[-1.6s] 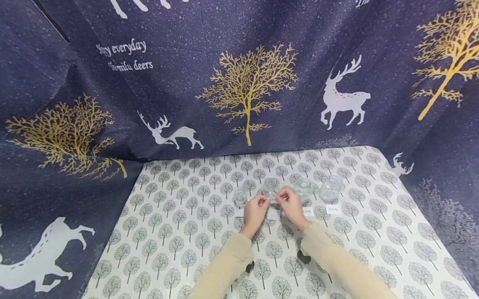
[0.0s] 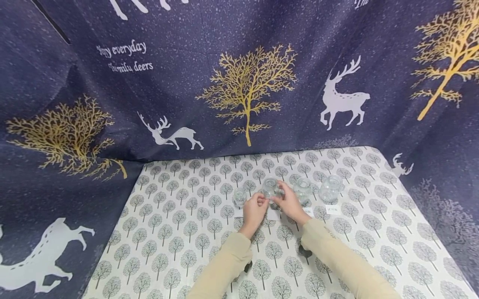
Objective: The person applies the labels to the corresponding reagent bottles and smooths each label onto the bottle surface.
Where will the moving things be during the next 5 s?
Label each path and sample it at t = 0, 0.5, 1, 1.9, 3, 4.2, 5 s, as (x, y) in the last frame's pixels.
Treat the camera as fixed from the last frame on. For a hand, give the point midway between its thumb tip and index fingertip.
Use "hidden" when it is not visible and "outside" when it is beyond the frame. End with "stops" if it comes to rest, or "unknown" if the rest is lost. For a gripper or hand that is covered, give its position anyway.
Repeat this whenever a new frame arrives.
left hand: (266, 199) (266, 191) (264, 191) (266, 193) (265, 192) (272, 198) (302, 210)
right hand: (273, 189) (274, 189) (277, 190) (273, 192) (277, 190) (283, 206) (307, 208)

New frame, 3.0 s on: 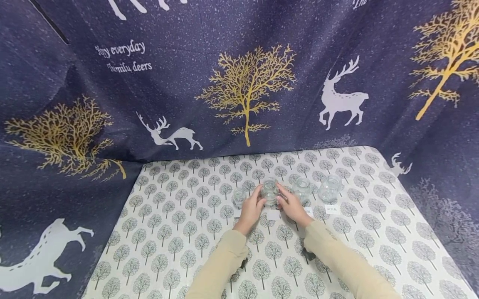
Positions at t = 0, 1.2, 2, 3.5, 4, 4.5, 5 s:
left hand: (264, 192) (272, 198) (301, 210) (303, 213) (301, 211) stops
right hand: (276, 190) (282, 206) (306, 208) (308, 212) (310, 210) (309, 210) (307, 213)

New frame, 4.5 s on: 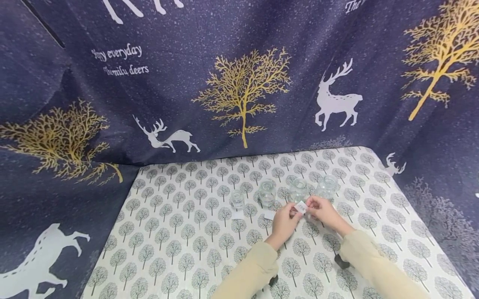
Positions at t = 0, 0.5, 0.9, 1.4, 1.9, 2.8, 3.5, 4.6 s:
small white printed label: (301, 207) (300, 209) (300, 210) (301, 211) (301, 212) (303, 215) stops

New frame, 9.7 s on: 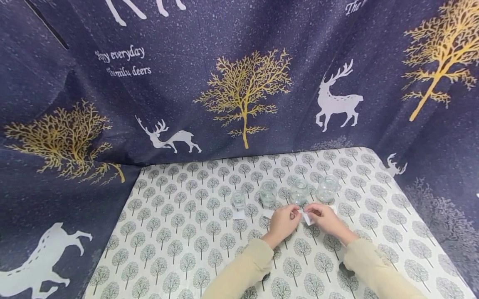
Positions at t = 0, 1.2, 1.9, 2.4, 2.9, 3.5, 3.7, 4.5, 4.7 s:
small white printed label: (305, 216) (302, 211) (302, 207) (302, 203) (302, 201) stops
left hand: (300, 212) (297, 208) (299, 208) (297, 204) stops
right hand: (306, 214) (305, 215) (306, 208) (307, 204) (306, 202) (307, 201) (307, 201) (304, 192) (303, 191)

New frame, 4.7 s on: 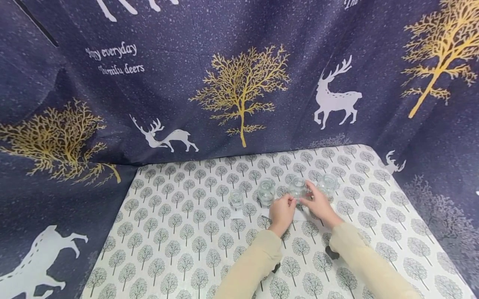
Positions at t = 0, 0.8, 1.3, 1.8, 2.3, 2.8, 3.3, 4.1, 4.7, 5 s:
left hand: (295, 200) (290, 196) (292, 191) (290, 190) (292, 192) stops

